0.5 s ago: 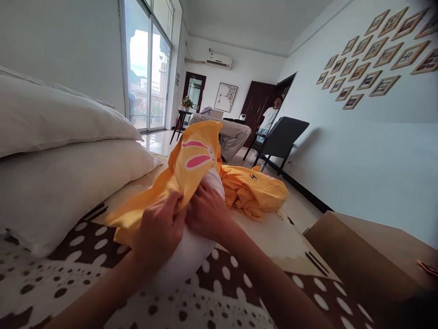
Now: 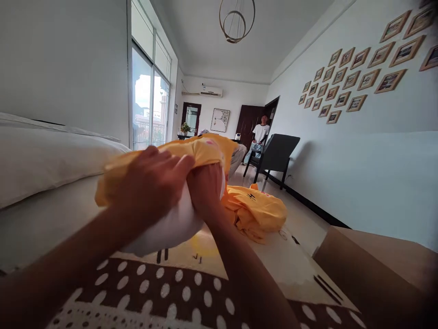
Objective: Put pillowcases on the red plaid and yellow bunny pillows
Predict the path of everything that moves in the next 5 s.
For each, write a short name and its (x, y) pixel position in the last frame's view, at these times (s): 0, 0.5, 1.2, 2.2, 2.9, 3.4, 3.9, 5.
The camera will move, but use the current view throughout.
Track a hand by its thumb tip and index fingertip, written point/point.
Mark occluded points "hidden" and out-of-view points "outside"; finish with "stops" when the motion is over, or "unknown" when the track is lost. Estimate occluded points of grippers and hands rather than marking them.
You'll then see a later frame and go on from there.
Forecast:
yellow bunny pillowcase: (192, 154) (218, 186) (246, 223) (232, 215) (209, 209) (204, 230) (220, 244) (216, 244)
white pillow: (178, 215) (170, 251) (196, 248) (208, 245) (192, 255) hidden hidden hidden
right hand: (185, 163)/(185, 163) (107, 219)/(114, 214) (122, 257)/(131, 230) (137, 226)/(133, 210) (222, 223)/(217, 207) unknown

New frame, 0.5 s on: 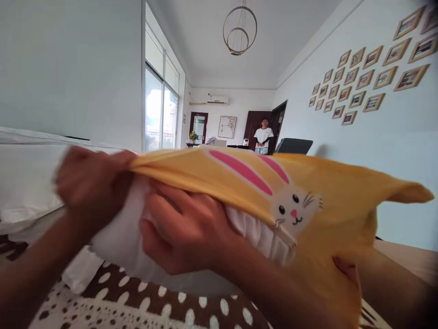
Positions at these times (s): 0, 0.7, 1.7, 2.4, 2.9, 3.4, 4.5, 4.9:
yellow bunny pillowcase: (231, 194) (260, 228) (246, 221) (223, 215) (220, 235) (236, 248) (232, 249) (224, 229)
white pillow: (198, 247) (212, 252) (223, 250) (209, 259) hidden hidden hidden (209, 273)
right hand: (153, 219)/(152, 216) (148, 257)/(154, 233) (158, 230)/(154, 216) (236, 229)/(231, 213) unknown

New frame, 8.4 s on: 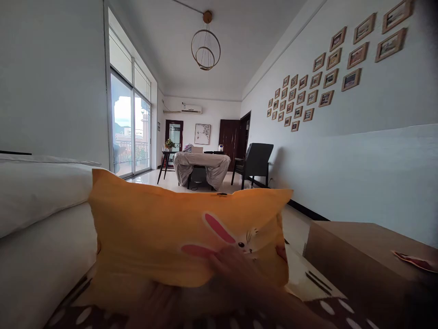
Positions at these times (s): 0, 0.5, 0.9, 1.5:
yellow bunny pillowcase: (192, 236) (199, 251) (201, 254) (186, 275)
white pillow: (192, 300) (149, 279) (237, 258) (176, 265)
right hand: (217, 274)/(214, 267) (186, 270)/(189, 270) (182, 246)/(195, 259) (222, 270)/(223, 275)

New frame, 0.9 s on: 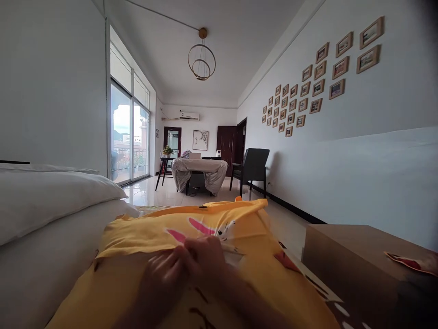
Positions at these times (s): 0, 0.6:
yellow bunny pillowcase: (195, 256) (182, 279)
white pillow: (229, 259) (172, 269)
left hand: (188, 262)/(190, 269) (123, 276)/(122, 282)
right hand: (177, 248)/(190, 261) (217, 273)/(217, 278)

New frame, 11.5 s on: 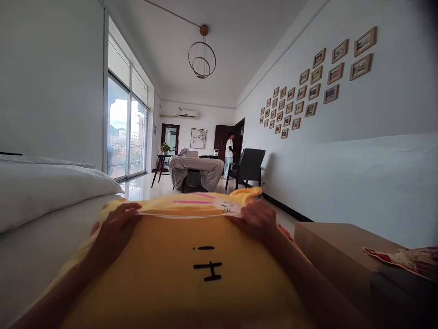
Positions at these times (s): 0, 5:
yellow bunny pillowcase: (188, 251) (144, 261)
right hand: (227, 215)/(245, 219) (241, 196)/(239, 199)

